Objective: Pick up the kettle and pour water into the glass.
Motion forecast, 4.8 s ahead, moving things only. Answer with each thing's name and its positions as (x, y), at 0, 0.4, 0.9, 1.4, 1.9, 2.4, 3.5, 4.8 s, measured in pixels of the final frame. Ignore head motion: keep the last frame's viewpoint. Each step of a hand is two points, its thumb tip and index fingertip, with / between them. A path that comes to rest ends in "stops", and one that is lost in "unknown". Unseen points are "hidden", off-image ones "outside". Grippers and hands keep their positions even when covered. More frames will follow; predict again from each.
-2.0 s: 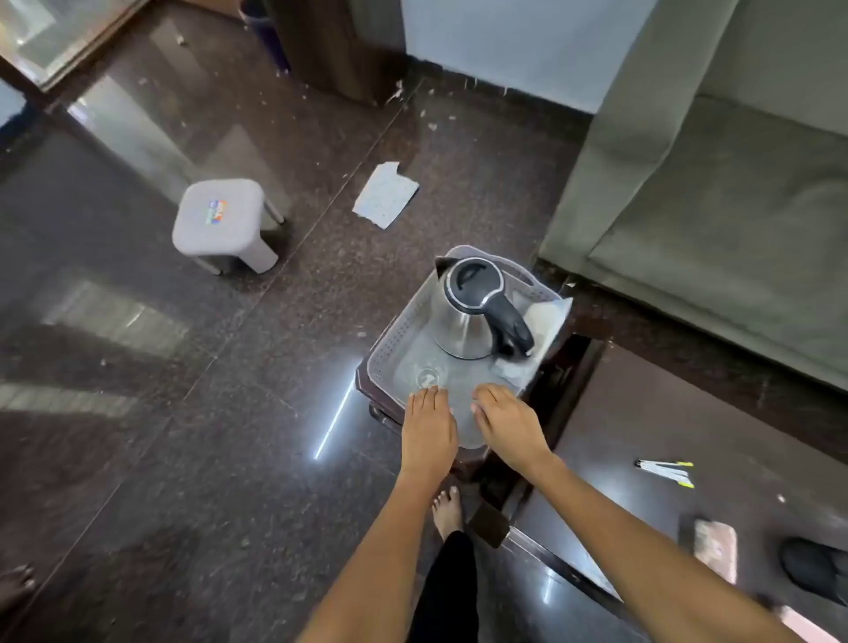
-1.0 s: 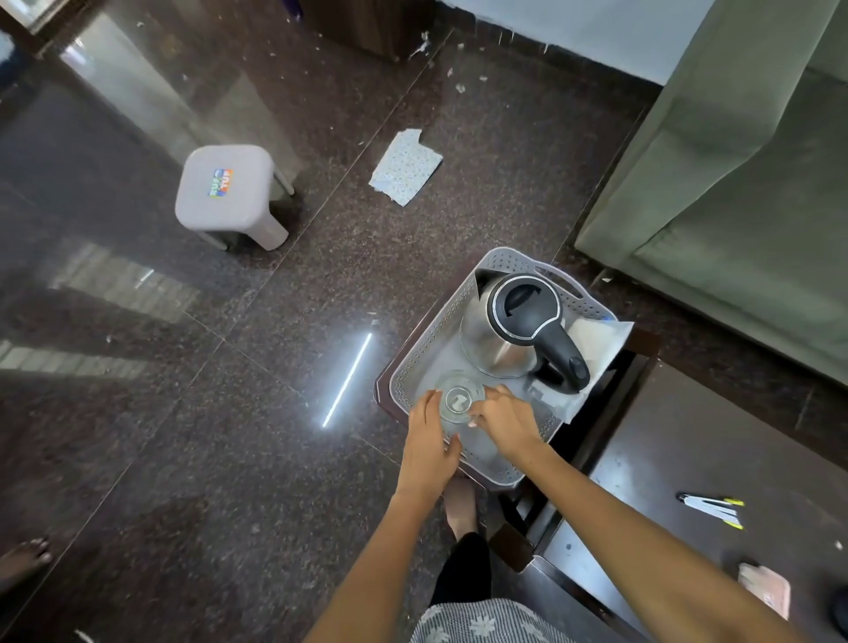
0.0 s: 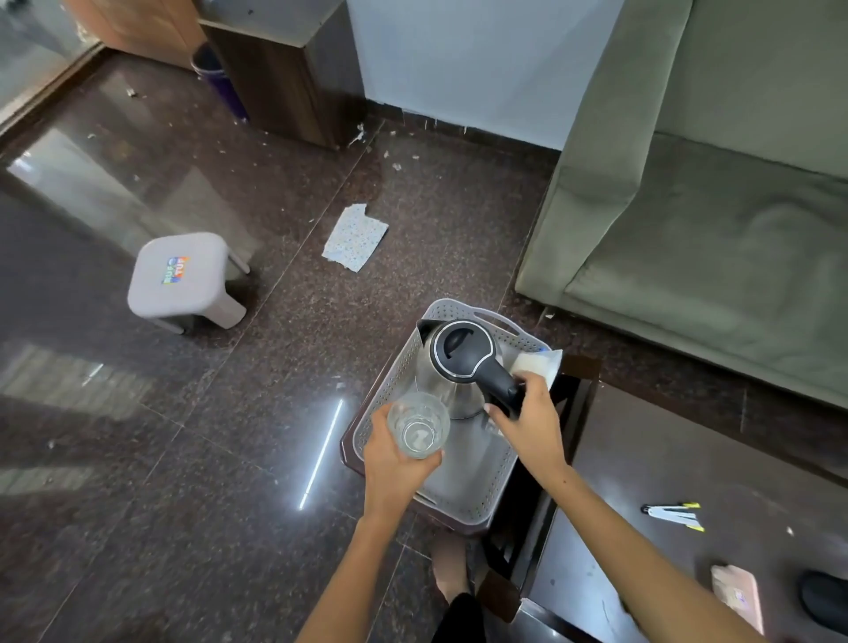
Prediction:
steel electric kettle with black handle: (458, 367) (454, 365) (474, 405) outside outside outside outside outside
clear drinking glass: (419, 427) (416, 433) (411, 476) outside outside (612, 610) stops
left hand: (442, 454)/(405, 410) (439, 460)/(401, 413) (445, 510)/(405, 461) outside/(610, 632) outside outside/(603, 591) outside outside
right hand: (486, 408)/(509, 386) (476, 398)/(506, 407) (515, 448)/(563, 467) outside outside outside outside outside

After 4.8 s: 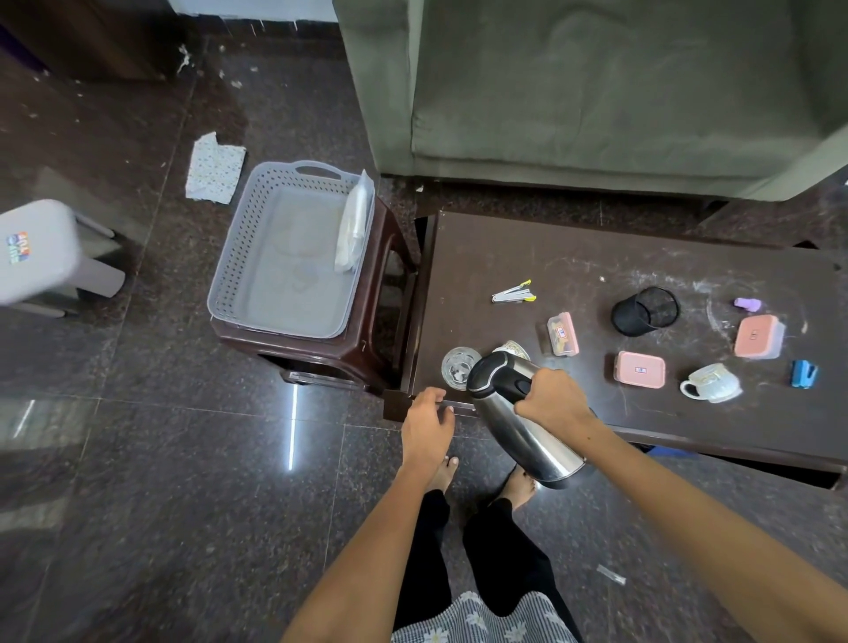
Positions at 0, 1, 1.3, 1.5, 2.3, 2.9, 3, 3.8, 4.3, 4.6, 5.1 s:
steel electric kettle with black handle: (522, 418) (524, 413) (524, 415) (523, 414) (525, 413) (526, 415) (526, 414) (520, 416) (521, 393) (456, 326) (299, 221)
left hand: (447, 409)/(444, 395) (450, 404)/(450, 393) (448, 403)/(450, 393) (447, 406)/(449, 388) (444, 417)/(457, 383) (447, 423)/(458, 384) (446, 424)/(457, 384) (456, 412)/(463, 384) (457, 368)/(471, 350) (397, 315)/(415, 288) (223, 202)/(244, 175)
right hand: (527, 406)/(542, 405) (519, 398)/(532, 393) (515, 396)/(528, 391) (515, 392)/(526, 388) (519, 395)/(531, 389) (523, 396)/(537, 391) (522, 397)/(538, 392) (536, 422)/(555, 423) (550, 414)/(592, 421) (497, 350)/(532, 354) (310, 222)/(345, 226)

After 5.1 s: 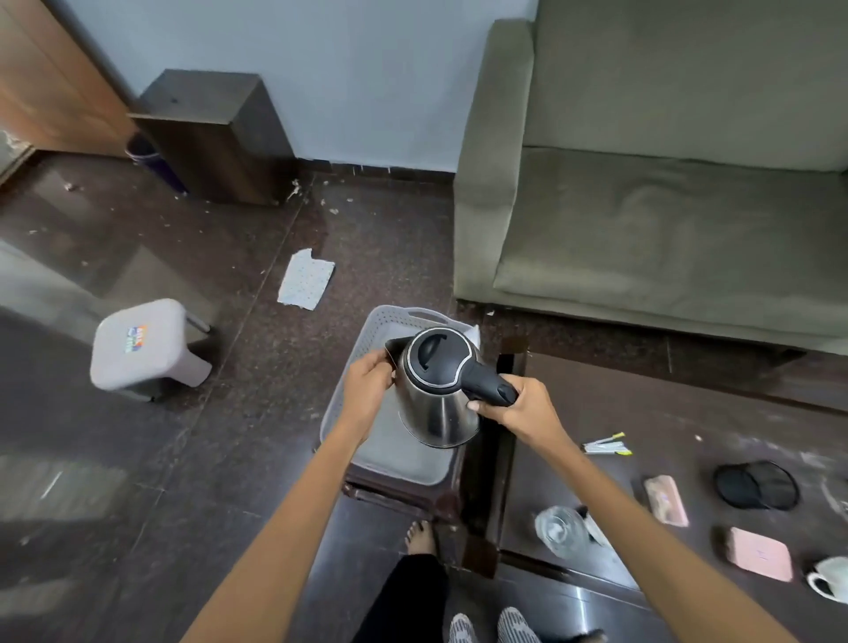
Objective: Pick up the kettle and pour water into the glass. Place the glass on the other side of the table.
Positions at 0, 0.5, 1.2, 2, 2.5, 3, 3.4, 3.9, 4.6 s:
steel electric kettle with black handle: (437, 386) (398, 328) (394, 344) stops
clear drinking glass: (560, 530) (560, 530) (560, 530) (560, 530) (551, 527) (595, 516) (749, 513) outside (810, 505)
left hand: (386, 374)/(408, 354) (356, 324)/(367, 309) (358, 337)/(363, 323) (502, 450)/(509, 445) (530, 516)/(537, 511) (578, 515)/(583, 510) (721, 514)/(729, 513) (810, 512)/(810, 507) (795, 511)/(794, 507)
right hand: (464, 402)/(486, 402) (419, 343)/(429, 332) (420, 359)/(431, 348) (575, 475)/(583, 464) (555, 561)/(549, 502) (595, 545)/(600, 489) (747, 533)/(773, 487) outside (819, 528)/(826, 485)

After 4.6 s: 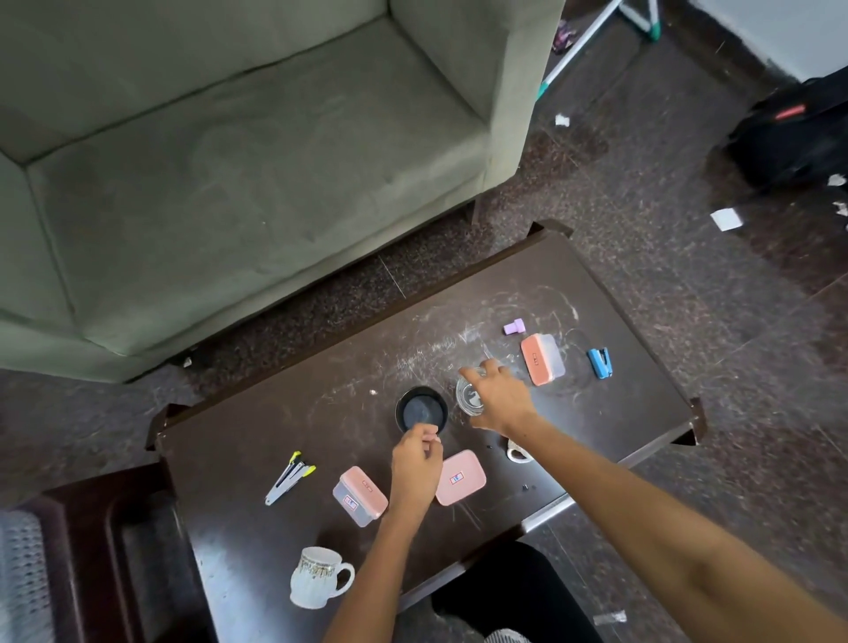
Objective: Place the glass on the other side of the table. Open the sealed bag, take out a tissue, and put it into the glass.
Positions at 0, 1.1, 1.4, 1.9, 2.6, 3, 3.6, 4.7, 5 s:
clear zip bag with blue seal: outside outside outside outside (84, 619) (118, 610) outside outside outside
left hand: (432, 441)/(436, 432) (47, 642)/(63, 622) outside outside outside outside outside outside outside
right hand: (474, 423)/(465, 372) (66, 586)/(96, 550) outside outside outside/(55, 613) outside outside outside outside

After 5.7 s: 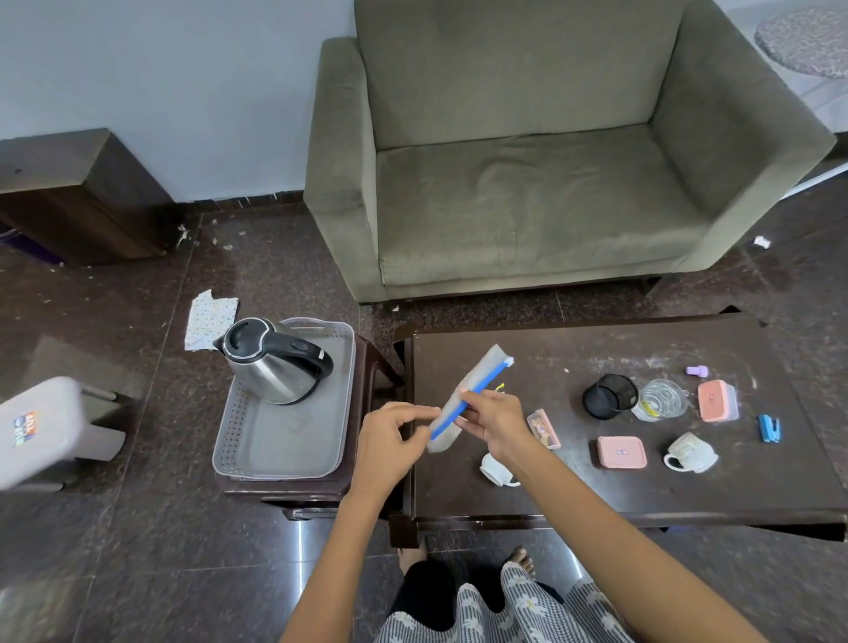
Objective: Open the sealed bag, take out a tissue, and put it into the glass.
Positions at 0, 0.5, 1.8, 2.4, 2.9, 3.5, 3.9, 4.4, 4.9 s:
clear zip bag with blue seal: (468, 395) (443, 394) (441, 407) (451, 399) (443, 417) (428, 425) (409, 432) (413, 412) (428, 397)
folded white tissue: hidden hidden hidden hidden hidden hidden (419, 394) (443, 383) (430, 382)
left hand: (423, 426)/(440, 410) (456, 400)/(453, 391) (419, 430)/(416, 386) (416, 438)/(430, 389) (411, 445)/(429, 400) (404, 455)/(415, 408) (398, 454)/(394, 416) (406, 441)/(402, 402) (406, 407)/(404, 383)
right hand: (459, 390)/(461, 397) (454, 387)/(444, 393) (469, 426)/(462, 408) (439, 419)/(426, 405) (438, 432)/(443, 430) (440, 417)/(427, 412) (454, 407)/(442, 405) (415, 382)/(448, 422) (434, 381)/(444, 391)

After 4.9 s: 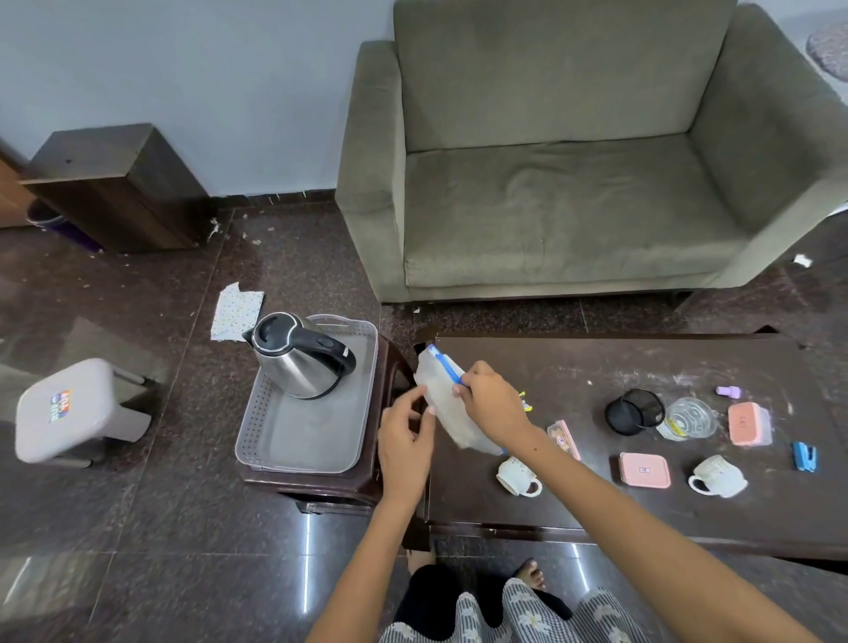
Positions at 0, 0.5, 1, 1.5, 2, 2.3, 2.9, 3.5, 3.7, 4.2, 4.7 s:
clear zip bag with blue seal: (452, 402) (464, 444) (456, 438) (466, 435) (464, 437) (482, 436) (493, 384) stops
folded white tissue: (455, 386) (442, 385) (430, 383) (436, 388) (501, 393) (517, 399) (531, 391) (484, 413) (476, 420) (466, 429) (462, 446)
left hand: (430, 410)/(429, 386) (437, 407)/(437, 395) (443, 409)/(446, 409) (436, 408)/(441, 412) (417, 415)/(418, 416) (438, 418)/(439, 422) (467, 399)/(471, 396) (470, 421)/(478, 422) (462, 426)/(470, 427) (453, 413)/(468, 423) (474, 433)/(473, 437)
right hand: (458, 386)/(467, 396) (475, 411)/(480, 419) (444, 407)/(446, 405) (448, 403)/(458, 409) (511, 407)/(521, 410) (527, 409)/(537, 412) (543, 407)/(541, 403) (499, 428)/(491, 419) (479, 453)/(477, 427) (465, 439)/(474, 408) (464, 453)/(469, 441)

